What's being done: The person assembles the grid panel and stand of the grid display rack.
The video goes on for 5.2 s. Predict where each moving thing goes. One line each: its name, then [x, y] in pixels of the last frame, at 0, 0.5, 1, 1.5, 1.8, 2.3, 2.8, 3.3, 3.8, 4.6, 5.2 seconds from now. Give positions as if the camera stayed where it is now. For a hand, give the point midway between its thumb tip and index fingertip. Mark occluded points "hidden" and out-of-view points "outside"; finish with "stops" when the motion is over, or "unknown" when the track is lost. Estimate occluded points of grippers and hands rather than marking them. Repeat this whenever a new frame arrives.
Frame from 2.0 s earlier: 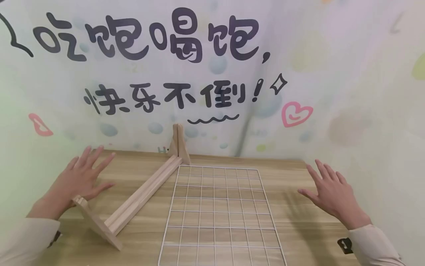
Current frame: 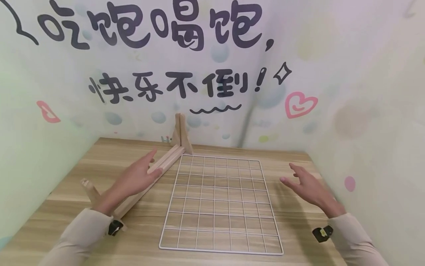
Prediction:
white wire grid panel: [221, 197] [221, 197] [221, 197] [221, 197] [221, 197] [220, 196] [220, 197] [221, 194] [224, 189] [226, 177] [228, 162]
left hand: [159, 158] [161, 162] [165, 167] [171, 172] [175, 176] [174, 190] [171, 190] [176, 186] [179, 173] [178, 161] [179, 148]
right hand: [285, 171] [282, 172] [274, 177] [267, 185] [264, 188] [264, 194] [266, 196] [267, 192] [269, 182] [274, 171] [278, 159]

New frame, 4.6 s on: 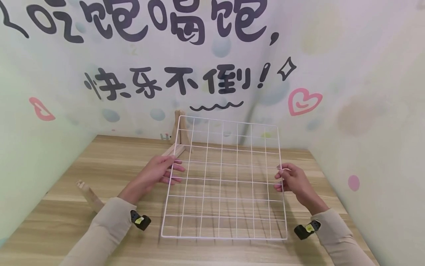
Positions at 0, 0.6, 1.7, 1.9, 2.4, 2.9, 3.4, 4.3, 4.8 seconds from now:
white wire grid panel: [228, 177] [230, 162] [228, 151] [229, 151] [231, 150] [232, 147] [235, 143] [241, 142] [244, 141]
left hand: [178, 160] [179, 148] [178, 141] [178, 141] [178, 143] [178, 141] [181, 138] [185, 137] [186, 133]
right hand: [277, 170] [282, 159] [285, 152] [287, 152] [290, 149] [280, 148] [244, 151] [232, 142] [238, 140]

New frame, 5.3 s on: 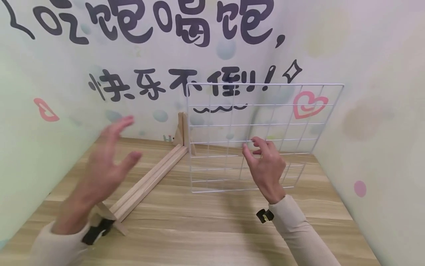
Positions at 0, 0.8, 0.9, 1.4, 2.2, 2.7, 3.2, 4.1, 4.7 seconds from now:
white wire grid panel: [254, 143] [257, 144] [258, 144] [259, 142] [263, 140] [263, 139] [263, 137] [264, 127] [268, 120]
wooden slotted stand: [151, 180] [151, 180] [151, 180] [151, 180] [157, 178] [164, 176] [171, 176] [189, 175] [198, 175]
left hand: [140, 134] [98, 198] [102, 206] [106, 209] [115, 207] [120, 196] [128, 192] [144, 180] [154, 177]
right hand: [247, 143] [251, 142] [251, 142] [252, 140] [255, 138] [255, 135] [254, 134] [256, 125] [258, 119]

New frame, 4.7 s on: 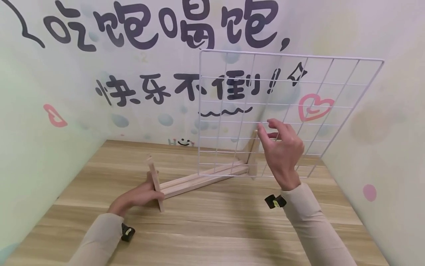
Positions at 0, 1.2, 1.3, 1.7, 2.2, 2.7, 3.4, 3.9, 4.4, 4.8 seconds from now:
white wire grid panel: [274, 123] [272, 119] [273, 118] [270, 115] [270, 110] [268, 101] [264, 87] [258, 87] [255, 87] [252, 87]
wooden slotted stand: [204, 179] [222, 182] [223, 183] [225, 184] stops
left hand: [159, 180] [175, 177] [176, 176] [179, 176] [181, 173] stops
right hand: [263, 123] [262, 117] [262, 116] [260, 113] [260, 109] [258, 100] [259, 85] [251, 86] [248, 85] [246, 85]

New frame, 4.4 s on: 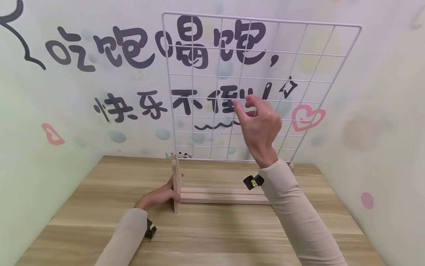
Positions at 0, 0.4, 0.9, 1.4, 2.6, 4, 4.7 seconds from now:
white wire grid panel: [247, 100] [244, 101] [244, 101] [244, 104] [243, 114] [240, 123] [240, 125]
left hand: [181, 184] [180, 184] [179, 184] [180, 183] [181, 183] [183, 120] [183, 123]
right hand: [240, 98] [238, 99] [237, 99] [237, 102] [236, 112] [234, 122] [250, 126]

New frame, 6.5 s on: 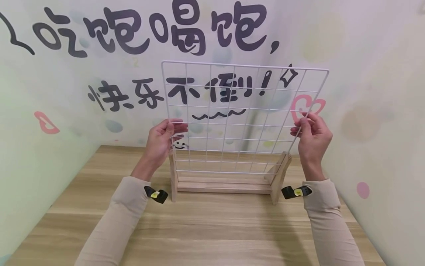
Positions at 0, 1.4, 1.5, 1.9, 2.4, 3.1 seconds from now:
white wire grid panel: [235, 124] [233, 136] [233, 138] [233, 140] stops
left hand: [179, 122] [179, 134] [180, 134] [180, 138] [180, 140] [181, 143]
right hand: [300, 115] [293, 128] [293, 129] [292, 131] [291, 134] [290, 137]

